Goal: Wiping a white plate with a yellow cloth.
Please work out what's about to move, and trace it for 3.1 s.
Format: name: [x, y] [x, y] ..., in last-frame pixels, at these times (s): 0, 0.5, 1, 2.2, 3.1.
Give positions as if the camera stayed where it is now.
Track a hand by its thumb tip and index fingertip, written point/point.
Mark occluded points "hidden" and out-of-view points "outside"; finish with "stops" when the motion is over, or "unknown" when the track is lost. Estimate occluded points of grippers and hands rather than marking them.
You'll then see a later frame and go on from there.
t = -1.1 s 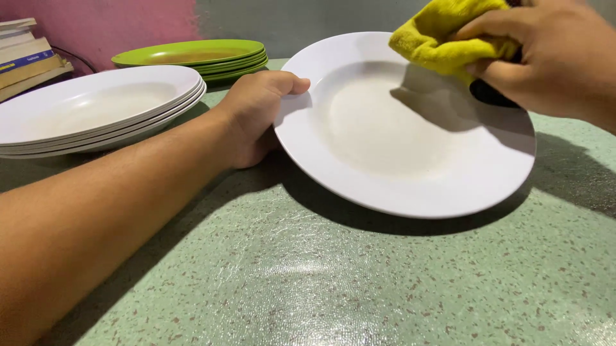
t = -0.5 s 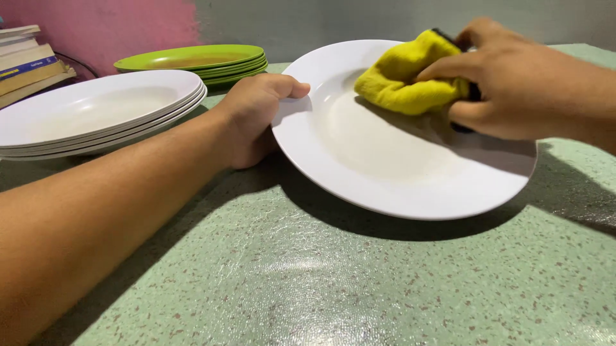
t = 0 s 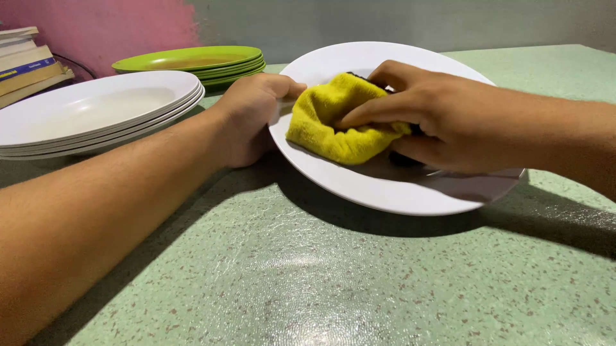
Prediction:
white plate: [398, 129] [408, 134] [412, 135] [407, 135] [406, 136]
yellow cloth with black backing: [346, 118] [422, 68] [448, 80] [367, 133] [365, 123]
right hand: [400, 141]/[343, 122] [463, 90]/[438, 58] [458, 94]/[461, 69] [412, 158]/[369, 130] [407, 157]/[358, 136]

